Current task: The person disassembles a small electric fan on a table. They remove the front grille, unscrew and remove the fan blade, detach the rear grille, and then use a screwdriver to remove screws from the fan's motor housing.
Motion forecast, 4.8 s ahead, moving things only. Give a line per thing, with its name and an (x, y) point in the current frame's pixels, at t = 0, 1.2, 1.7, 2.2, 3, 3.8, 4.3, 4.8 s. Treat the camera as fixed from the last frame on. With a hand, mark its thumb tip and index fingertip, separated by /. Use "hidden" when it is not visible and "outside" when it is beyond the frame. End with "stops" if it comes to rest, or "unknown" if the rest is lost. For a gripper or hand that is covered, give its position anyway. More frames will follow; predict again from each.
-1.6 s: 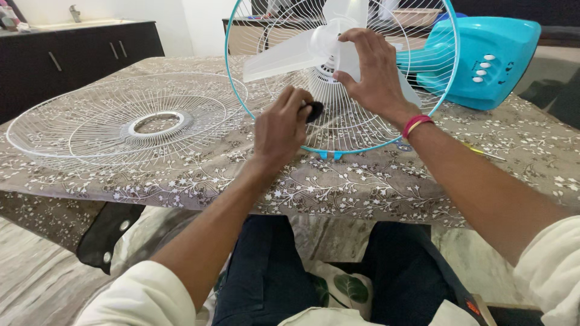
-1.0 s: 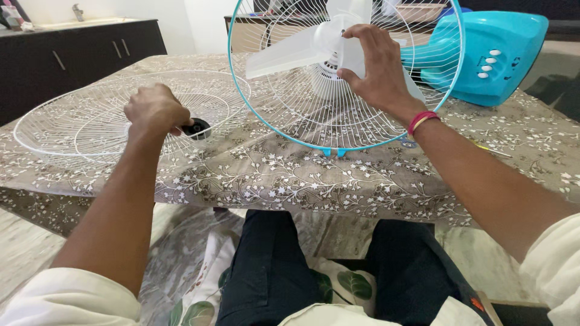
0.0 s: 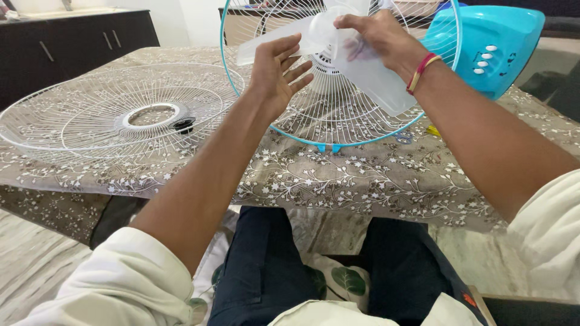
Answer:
white three-blade fan propeller: (330, 38) (295, 36) (76, 16) (134, 99) (137, 113) stops
white plastic lock nut: hidden hidden hidden (334, 44) (334, 44) (327, 43) (345, 39) (344, 39)
left hand: (293, 37)/(300, 42) (284, 49)/(285, 31) (66, 48)/(65, 49) (119, 108)/(114, 116) (193, 92)/(195, 89) (267, 118)/(245, 113) (280, 107)/(271, 99) (281, 111)/(271, 102)

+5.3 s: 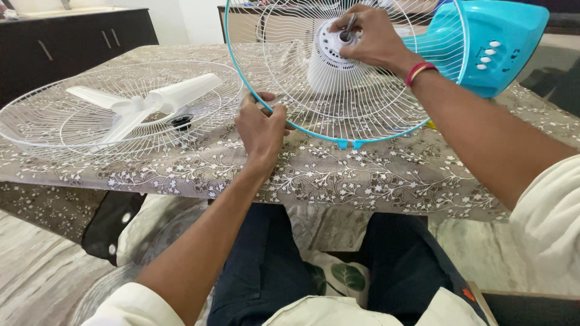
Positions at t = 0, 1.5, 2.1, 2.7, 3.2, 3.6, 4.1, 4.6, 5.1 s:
white plastic lock nut: (345, 37) (345, 39) (345, 39) (345, 39) (348, 39) (347, 41) (339, 42) (339, 42) (334, 43)
blue-rimmed wire fan grille: (344, 42) (345, 44) (345, 44) (345, 43) (348, 43) (347, 44) (343, 45) (336, 50) (336, 50)
left hand: (278, 109)/(270, 98) (286, 110)/(269, 98) (284, 111)/(268, 97) (286, 110)/(268, 97) (286, 110)/(269, 96) (286, 110)/(268, 96) (279, 112)/(265, 95) (272, 77)/(259, 55) (324, 67)/(315, 36)
right hand: (341, 48)/(335, 31) (328, 53)/(351, 39) (344, 57)/(348, 25) (358, 49)/(347, 27) (335, 58)/(349, 31) (344, 54)/(341, 31) (348, 33)/(350, 31) (340, 32)/(341, 30) (341, 32)/(341, 26)

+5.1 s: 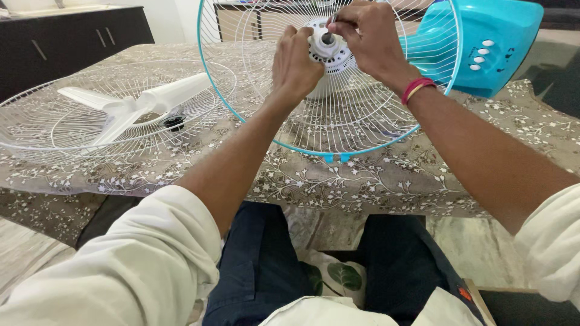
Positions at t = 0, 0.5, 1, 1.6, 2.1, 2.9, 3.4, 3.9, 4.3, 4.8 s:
left hand: (316, 65)/(307, 33) (320, 68)/(310, 55) (322, 70)/(315, 28) (323, 71)/(313, 31) (321, 70)/(312, 47) (321, 71)/(314, 30) (321, 70)/(311, 30) (321, 72)/(311, 41) (318, 69)/(323, 14) (320, 74)/(315, 24)

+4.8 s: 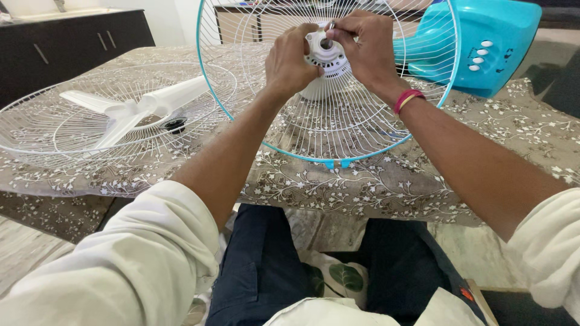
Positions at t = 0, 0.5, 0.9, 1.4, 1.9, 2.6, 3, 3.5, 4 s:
right hand: (328, 34)/(329, 25) (329, 34)/(330, 27) (329, 34)/(330, 27) (329, 34)/(329, 27) (328, 32)/(330, 24) (334, 26)/(327, 15) stops

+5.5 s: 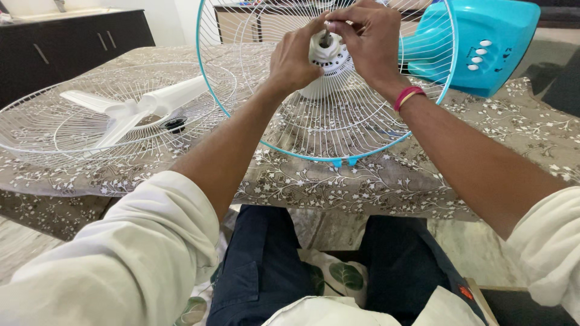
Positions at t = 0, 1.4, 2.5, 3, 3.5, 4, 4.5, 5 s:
left hand: (320, 72)/(322, 13) (322, 77)/(315, 26) (320, 75)/(310, 24) (320, 76)/(311, 27) (320, 75)/(312, 23) (320, 74)/(313, 22) (322, 74)/(323, 30) (327, 59)/(322, 29)

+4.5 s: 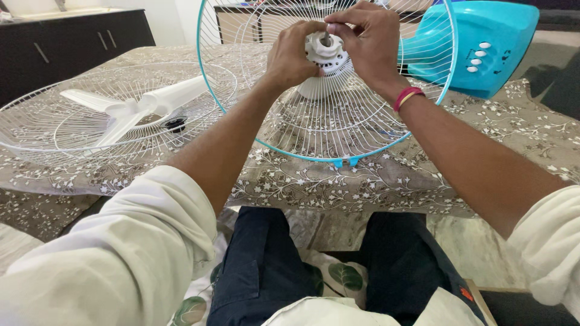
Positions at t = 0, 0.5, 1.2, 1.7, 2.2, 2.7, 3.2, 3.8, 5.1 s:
white plastic lock nut: (324, 43) (325, 42) (321, 24) (319, 25) (323, 34) (327, 32) outside hidden hidden
left hand: (322, 75)/(324, 30) (328, 60)/(322, 30) (328, 44)/(312, 15) (317, 27)/(307, 14) (316, 29)/(312, 20) (317, 23)/(313, 9) (216, 8)/outside (162, 123)/(151, 114) (196, 39)/(210, 55)
right hand: (330, 25)/(327, 17) (331, 25)/(327, 17) (328, 23)/(337, 22) (327, 56)/(325, 34) (324, 51)/(331, 39) (321, 54)/(327, 40) (321, 54)/(325, 45) (321, 55)/(324, 46) (322, 50)/(330, 39)

